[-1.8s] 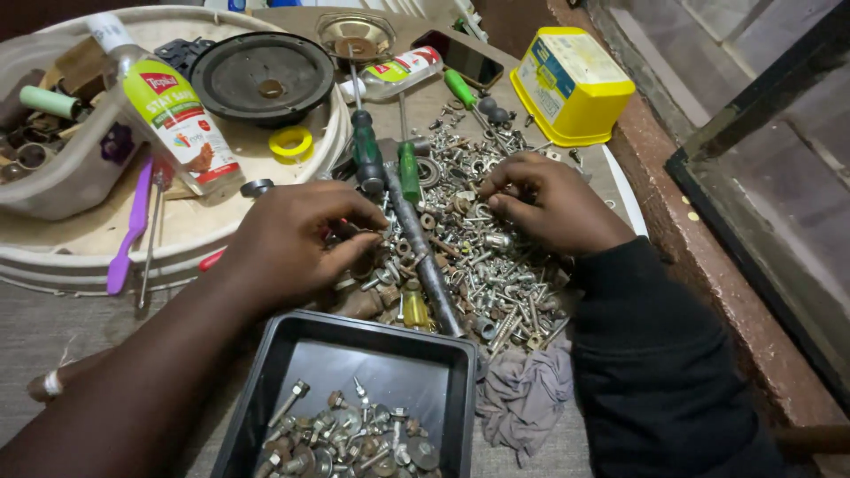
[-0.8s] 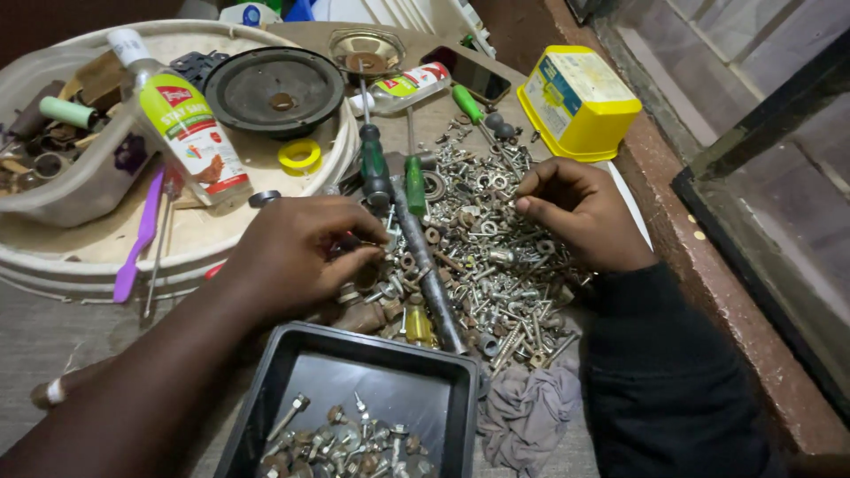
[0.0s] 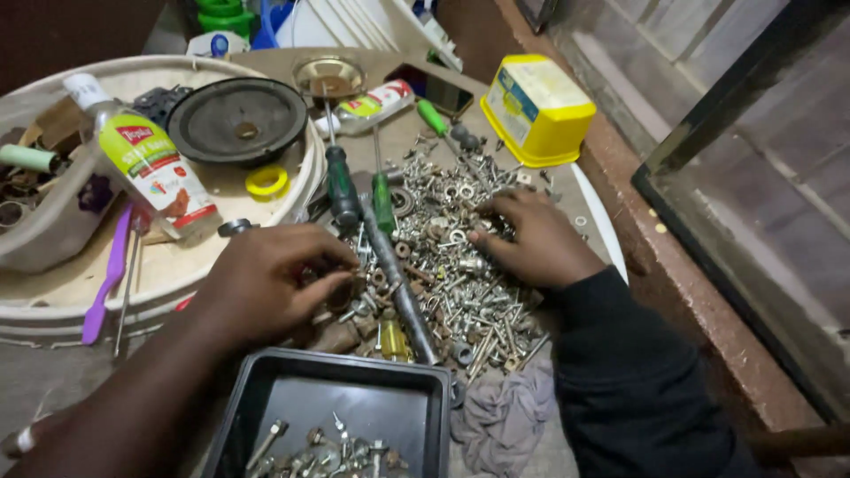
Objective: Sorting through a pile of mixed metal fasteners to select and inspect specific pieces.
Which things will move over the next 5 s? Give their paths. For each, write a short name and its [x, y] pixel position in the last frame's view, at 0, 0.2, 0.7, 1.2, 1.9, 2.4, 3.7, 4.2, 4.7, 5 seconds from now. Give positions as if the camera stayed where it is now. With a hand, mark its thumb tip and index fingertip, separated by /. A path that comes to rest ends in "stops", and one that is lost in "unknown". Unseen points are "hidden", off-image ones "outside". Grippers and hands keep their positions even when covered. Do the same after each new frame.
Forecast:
right hand: [471, 235]/[475, 211] [472, 237]/[473, 211] [485, 204]/[489, 200] [478, 151]/[470, 138] [491, 187]/[487, 176] [491, 187]/[499, 175] [426, 159]/[420, 149] [415, 172]/[423, 169] [431, 171]/[437, 167] [444, 153]/[445, 159]

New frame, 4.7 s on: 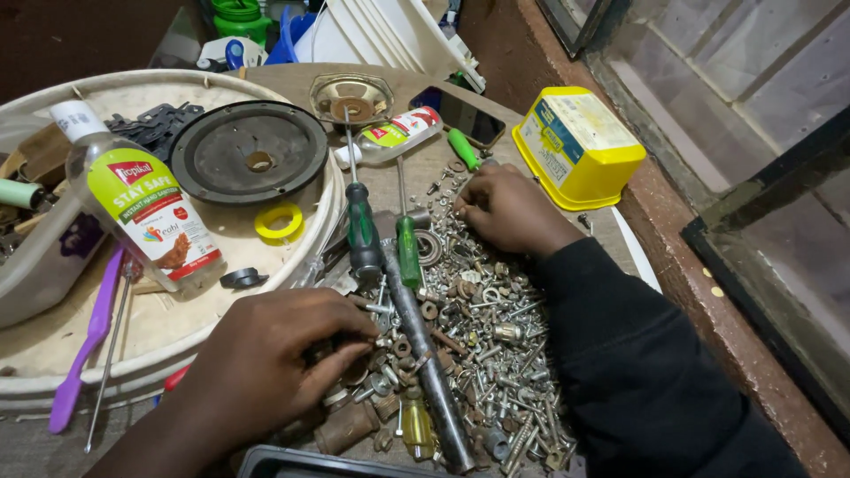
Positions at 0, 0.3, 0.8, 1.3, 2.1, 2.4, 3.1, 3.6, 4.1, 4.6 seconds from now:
small silver nut: hidden hidden hidden hidden hidden hidden hidden [447, 237] [386, 310] [392, 306]
left hand: [369, 348]/[373, 338] [369, 346]/[372, 335] [366, 349]/[376, 333] [370, 348]/[375, 336] [370, 351]/[378, 339] [370, 351]/[375, 339] [373, 354]/[376, 345] [374, 357]/[371, 335] [377, 331]/[377, 317] [373, 325]/[369, 305]
right hand: [457, 211]/[464, 205] [474, 194]/[475, 200] [493, 170]/[480, 179] [531, 144]/[537, 123] [496, 168]/[495, 160] [471, 194]/[467, 179] [473, 189]/[470, 174] [453, 246]/[454, 209] [391, 320]/[386, 296] [402, 312]/[393, 290]

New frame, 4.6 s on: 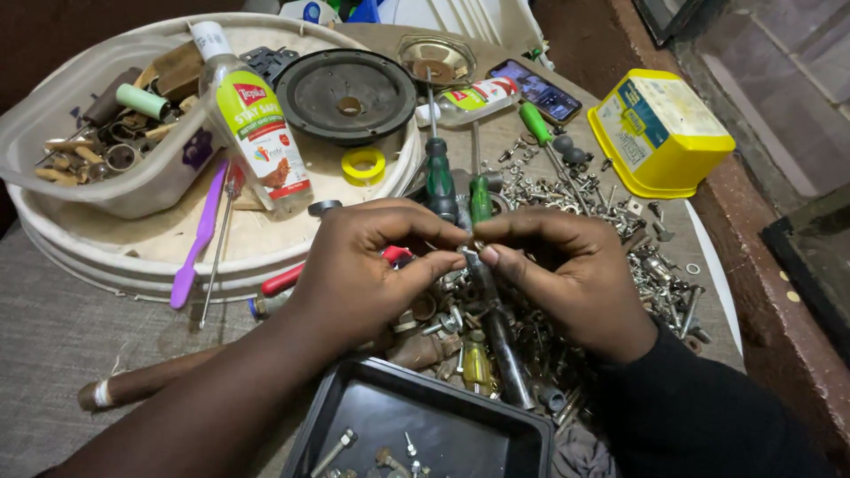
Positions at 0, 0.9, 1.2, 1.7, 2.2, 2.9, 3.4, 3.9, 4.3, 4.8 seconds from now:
short silver bolt: [466, 250] [465, 247] [469, 248] [474, 251] [462, 261] [461, 253] [460, 252] [473, 269] [484, 283] [498, 302]
left hand: [465, 258]/[464, 238] [464, 260]/[460, 241] [469, 271]/[466, 256] [450, 274]/[451, 263] [440, 278]/[431, 266] [447, 267]/[437, 263] [443, 257]/[442, 250] [408, 408]/[414, 407] [415, 404]/[444, 399] [491, 301]/[479, 282]
right hand: [487, 254]/[481, 233] [482, 256]/[480, 239] [483, 262]/[489, 275] [492, 259]/[499, 277] [490, 267]/[483, 256] [526, 227]/[511, 216] [617, 160]/[616, 157] [594, 172]/[593, 177] [588, 183]/[586, 179] [525, 259]/[526, 243]

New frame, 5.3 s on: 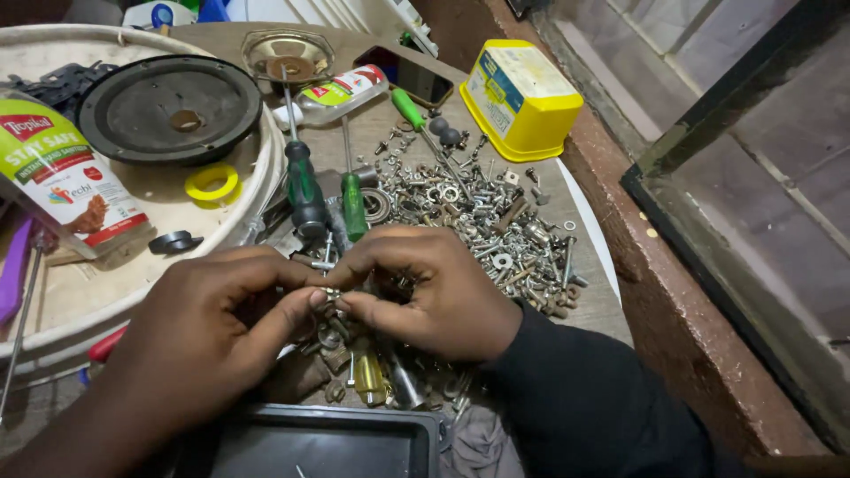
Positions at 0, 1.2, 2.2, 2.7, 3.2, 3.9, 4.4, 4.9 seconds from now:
short silver bolt: [327, 293] [326, 292] [326, 296] [306, 427] hidden hidden hidden hidden
left hand: [317, 298]/[326, 294] [318, 302]/[323, 301] [317, 304]/[326, 309] [308, 435]/[301, 442] [329, 385]/[339, 379] [333, 376]/[340, 372] [327, 316]/[335, 292] [329, 311]/[335, 283]
right hand: [339, 299]/[334, 286] [339, 298]/[337, 284] [336, 301]/[332, 279] [442, 230]/[431, 207] [551, 214]/[539, 206] [574, 191]/[571, 187] [560, 187]/[566, 175] [587, 167]/[591, 160]

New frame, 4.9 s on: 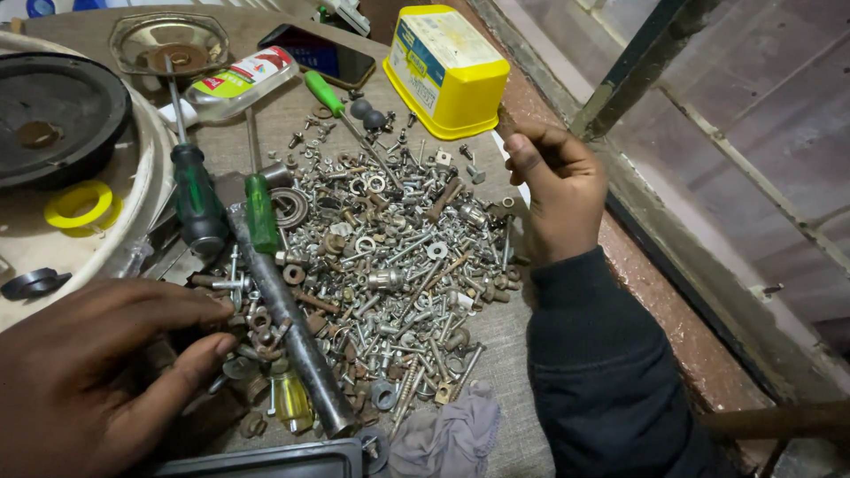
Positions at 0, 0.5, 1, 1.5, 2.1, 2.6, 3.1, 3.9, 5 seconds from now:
left hand: [227, 343]/[231, 310] [225, 339]/[231, 311] [227, 344]/[238, 316] [232, 344]/[240, 312] [233, 352]/[239, 313] [234, 348]/[232, 320] [232, 348]/[241, 319] stops
right hand: [513, 141]/[516, 132] [526, 139]/[535, 134] [503, 149]/[512, 138] [494, 156]/[500, 140] [499, 157]/[499, 141] [449, 91]/[458, 71] [410, 160]/[405, 139] [381, 198]/[380, 174] [406, 163]/[397, 146]

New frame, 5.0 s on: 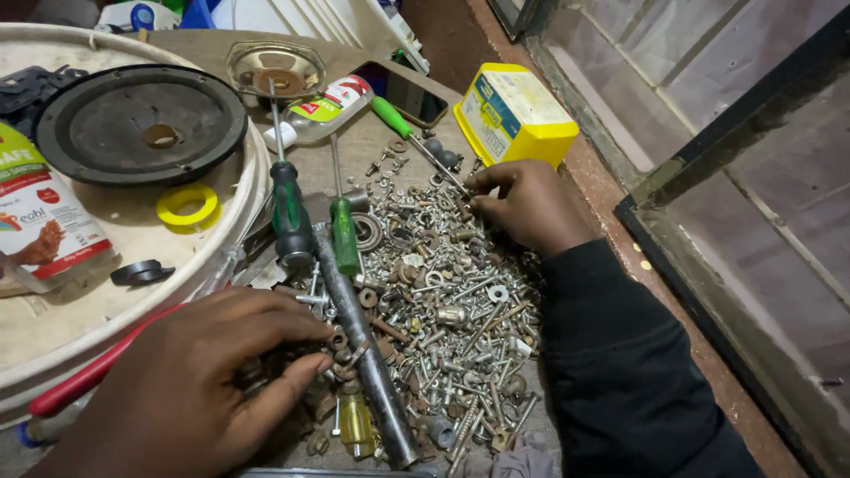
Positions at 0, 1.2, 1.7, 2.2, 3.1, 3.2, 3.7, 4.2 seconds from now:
left hand: [321, 367]/[335, 340] [318, 368]/[330, 336] [321, 366]/[336, 338] [324, 366]/[336, 337] [321, 352]/[322, 320] [325, 357]/[316, 322] [324, 355]/[322, 337] [326, 358]/[320, 341]
right hand: [474, 205]/[466, 188] [444, 204]/[445, 200] [457, 231]/[441, 214] [417, 229]/[411, 213] [397, 264]/[391, 237] [358, 311]/[351, 282] [375, 288]/[369, 269] [455, 238]/[439, 226]

